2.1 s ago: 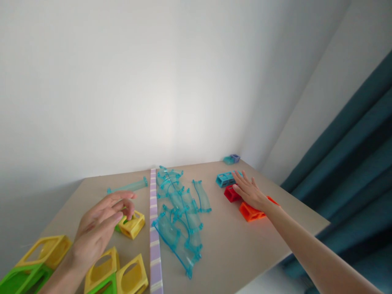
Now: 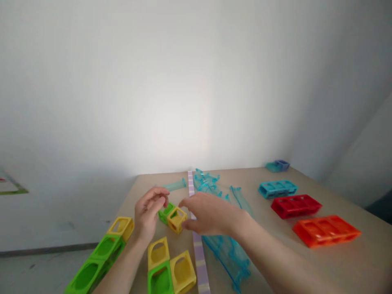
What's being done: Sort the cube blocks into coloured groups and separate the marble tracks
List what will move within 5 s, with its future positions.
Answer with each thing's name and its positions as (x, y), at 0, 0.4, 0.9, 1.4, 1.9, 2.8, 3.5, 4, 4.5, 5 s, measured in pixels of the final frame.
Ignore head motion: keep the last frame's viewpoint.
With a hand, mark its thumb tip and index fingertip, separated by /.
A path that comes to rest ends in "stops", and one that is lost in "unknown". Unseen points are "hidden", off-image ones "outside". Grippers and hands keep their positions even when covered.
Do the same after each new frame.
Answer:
green cube block: (167, 213) (167, 213) (166, 200) (164, 198) (156, 193) (158, 196) (158, 198) (158, 198) (158, 193) (160, 193)
green cube block: (160, 280) (160, 280) (160, 280) (160, 280) (160, 280) (157, 259) (156, 246) (164, 235) (178, 183) (176, 184)
yellow cube block: (177, 220) (175, 223) (177, 209) (172, 213) (175, 219) (164, 210) stops
yellow cube block: (158, 252) (158, 252) (158, 252) (158, 252) (158, 252) (163, 229) (159, 223) (161, 222) stops
yellow cube block: (183, 272) (183, 272) (183, 272) (183, 272) (183, 272) hidden (177, 255) (178, 234) (173, 232) (173, 232)
left hand: (164, 198)/(167, 195) (164, 196)/(167, 195) (167, 194)/(167, 190) (164, 191)/(164, 190) (148, 185)/(152, 185) (150, 186)/(156, 186) (151, 186)/(159, 188) (152, 185)/(158, 189) (160, 190)/(157, 185) (163, 193)/(164, 185)
right hand: (185, 223)/(181, 215) (180, 213)/(178, 211) (184, 197)/(180, 199) (184, 209)/(179, 204) (182, 214)/(178, 211) (164, 259)/(164, 259) (165, 240)/(167, 243) (165, 220)/(164, 231) (179, 178)/(181, 185) (175, 183)/(181, 185)

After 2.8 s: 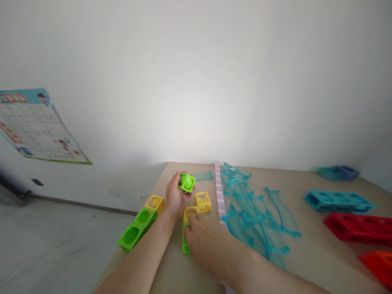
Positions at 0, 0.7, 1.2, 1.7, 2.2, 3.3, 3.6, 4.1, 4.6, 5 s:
green cube block: (187, 183) (187, 185) (187, 185) (188, 180) (191, 181) (197, 183) (197, 185) (206, 189) (208, 192) (209, 193)
green cube block: (186, 240) (186, 228) (195, 221) (210, 174) (208, 174) (215, 184) (213, 188) (220, 190) (225, 192) (228, 193)
green cube block: (130, 238) (130, 238) (130, 238) (130, 238) (130, 238) (130, 238) (130, 238) (130, 238) (141, 225) (148, 226)
green cube block: (145, 218) (145, 218) (145, 218) (145, 218) (145, 218) (145, 218) (145, 218) (145, 218) (151, 217) (158, 221)
yellow cube block: hidden (204, 242) (206, 223) (203, 221) stops
yellow cube block: (155, 204) (155, 204) (155, 204) (155, 204) (155, 204) (155, 204) (155, 204) (155, 204) (155, 204) (164, 209)
left hand: (181, 172)/(186, 173) (183, 172)/(189, 175) (184, 172)/(188, 176) (192, 178)/(188, 173) (195, 181)/(195, 174) (204, 190)/(198, 177) (204, 192)/(199, 177) (213, 199)/(209, 182) (147, 226)/(152, 217) (149, 233)/(157, 213)
right hand: (193, 242)/(192, 242) (195, 225)/(196, 228) (196, 207)/(195, 217) (212, 168)/(213, 176) (208, 173)/(213, 176) (206, 197)/(203, 172) (203, 200)/(199, 178) (213, 201)/(215, 189) (218, 207)/(222, 189) (219, 208)/(224, 191)

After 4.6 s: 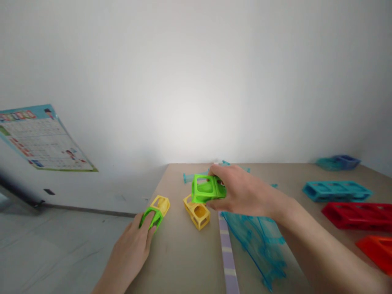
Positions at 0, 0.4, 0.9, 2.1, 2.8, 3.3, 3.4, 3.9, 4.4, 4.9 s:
green cube block: (202, 189) (203, 189) (204, 186) (221, 154) (214, 161) (205, 171) (201, 176) (204, 171) (203, 177) (208, 167)
green cube block: (218, 188) (220, 188) (222, 185) (237, 165) (230, 173) (221, 180) (218, 185) (219, 180) (219, 183) (224, 172)
green cube block: (145, 224) (151, 224) (143, 223) (192, 178) (208, 188) (212, 204) (212, 204) (210, 194) (215, 200) (220, 189)
green cube block: (154, 216) (160, 220) (162, 222) (158, 217) stops
left hand: (150, 225)/(155, 216) (153, 231)/(159, 212) (146, 206)/(151, 202) (191, 178)/(192, 177) (203, 187)/(202, 184) (215, 201)/(205, 182) (215, 201)/(206, 182) (201, 184)/(205, 184) (209, 192)/(211, 196) (165, 212)/(160, 201)
right hand: (212, 201)/(215, 185) (212, 202)/(216, 186) (214, 201)/(217, 184) (222, 165)/(233, 164) (217, 166)/(221, 170) (208, 174)/(212, 180) (205, 178)/(208, 183) (206, 174)/(209, 175) (207, 182)/(204, 176) (211, 174)/(212, 170)

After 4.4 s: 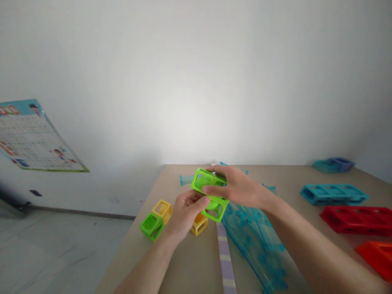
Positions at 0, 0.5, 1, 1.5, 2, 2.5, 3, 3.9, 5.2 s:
green cube block: (202, 181) (211, 169) (213, 171) (219, 165) (216, 167) (214, 172) (215, 174) (210, 175) (204, 181)
green cube block: (219, 187) (233, 175) (238, 177) (246, 176) (239, 176) (237, 179) (234, 176) (232, 180) (221, 186)
green cube block: (215, 207) (224, 196) (228, 200) (230, 195) (228, 195) (228, 199) (229, 198) (226, 202) (213, 209)
green cube block: (152, 226) (155, 223) (158, 231) (180, 200) (203, 191) (197, 191) (203, 192) (204, 195) (190, 196)
left hand: (207, 197)/(209, 201) (160, 217)/(155, 206) (157, 222)/(163, 213) (173, 187)/(179, 184) (192, 182)/(194, 183) (186, 180)/(191, 181) (190, 179)/(204, 190) (214, 205)/(202, 182) (201, 195)/(192, 180)
right hand: (205, 187)/(202, 179) (210, 178)/(211, 173) (210, 179)/(211, 172) (216, 171)/(215, 168) (214, 174)/(214, 170) (215, 178)/(214, 174) (216, 185)/(210, 167) (211, 180)/(208, 172) (211, 199)/(197, 177)

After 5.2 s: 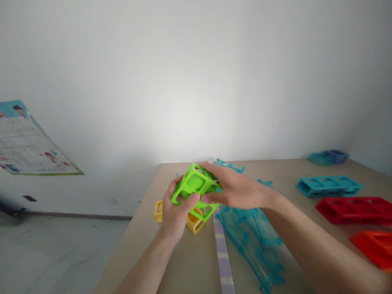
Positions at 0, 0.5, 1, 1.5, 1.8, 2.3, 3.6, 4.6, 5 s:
green cube block: (196, 180) (201, 183) (200, 178) (269, 154) (287, 160) (291, 158) stops
green cube block: (213, 185) (217, 188) (216, 184) (279, 154) (288, 155) (307, 157) stops
green cube block: (206, 209) (210, 211) (211, 205) (279, 165) (294, 172) (303, 169) stops
green cube block: (182, 196) (186, 197) (187, 195) (267, 164) (284, 170) stops
yellow cube block: (197, 196) (197, 196) (197, 196) (197, 196) (197, 196) (197, 195) (187, 169) stops
yellow cube block: (186, 207) (186, 207) (186, 207) (186, 207) (186, 207) (186, 207) (192, 188) (194, 193) (194, 189)
yellow cube block: (195, 225) (195, 225) (195, 225) (195, 225) (195, 225) (195, 225) (210, 184) stops
left hand: (197, 194)/(188, 179) (202, 198)/(191, 179) (204, 196)/(188, 176) (196, 191)/(188, 177) (192, 190)/(187, 179) (178, 187)/(176, 187) (182, 185)/(190, 178) (184, 178)/(193, 178) (182, 177)/(192, 174)
right hand: (206, 198)/(191, 175) (208, 201)/(195, 166) (202, 189)/(196, 179) (278, 158)/(266, 149) (297, 166)/(280, 155) (205, 198)/(199, 188) (210, 193)/(196, 161) (210, 198)/(201, 185) (211, 198)/(206, 184)

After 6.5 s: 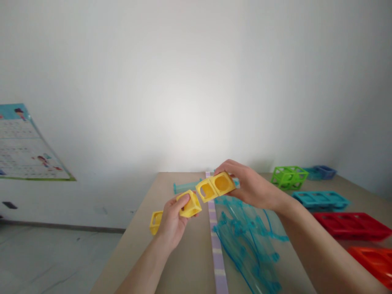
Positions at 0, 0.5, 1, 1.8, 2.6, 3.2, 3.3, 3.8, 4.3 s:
yellow cube block: (189, 204) (183, 204) (184, 204) (192, 210) (163, 199) (162, 198) (171, 199) (208, 225) (204, 230)
yellow cube block: (206, 190) (199, 196) (201, 198) (190, 190) (154, 184) (150, 185) (159, 186) (198, 204) (196, 207)
yellow cube block: (224, 183) (216, 190) (216, 190) (206, 187) (162, 174) (160, 173) (172, 175) (213, 193) (214, 199)
yellow cube block: (156, 222) (156, 222) (156, 222) (156, 222) (179, 215) (196, 210) (213, 203) (226, 214) (225, 222)
left hand: (190, 195)/(194, 194) (188, 193)/(192, 192) (194, 197)/(191, 191) (190, 194)/(191, 186) (157, 186)/(160, 178) (154, 185)/(155, 176) (165, 187)/(162, 177) (211, 211)/(199, 189) (211, 212)/(199, 191)
right hand: (223, 191)/(215, 180) (227, 197)/(202, 180) (217, 199)/(203, 176) (205, 195)/(201, 181) (199, 192)/(193, 187) (195, 207)/(195, 207) (211, 197)/(212, 200) (228, 223)/(221, 205) (226, 228)/(227, 199)

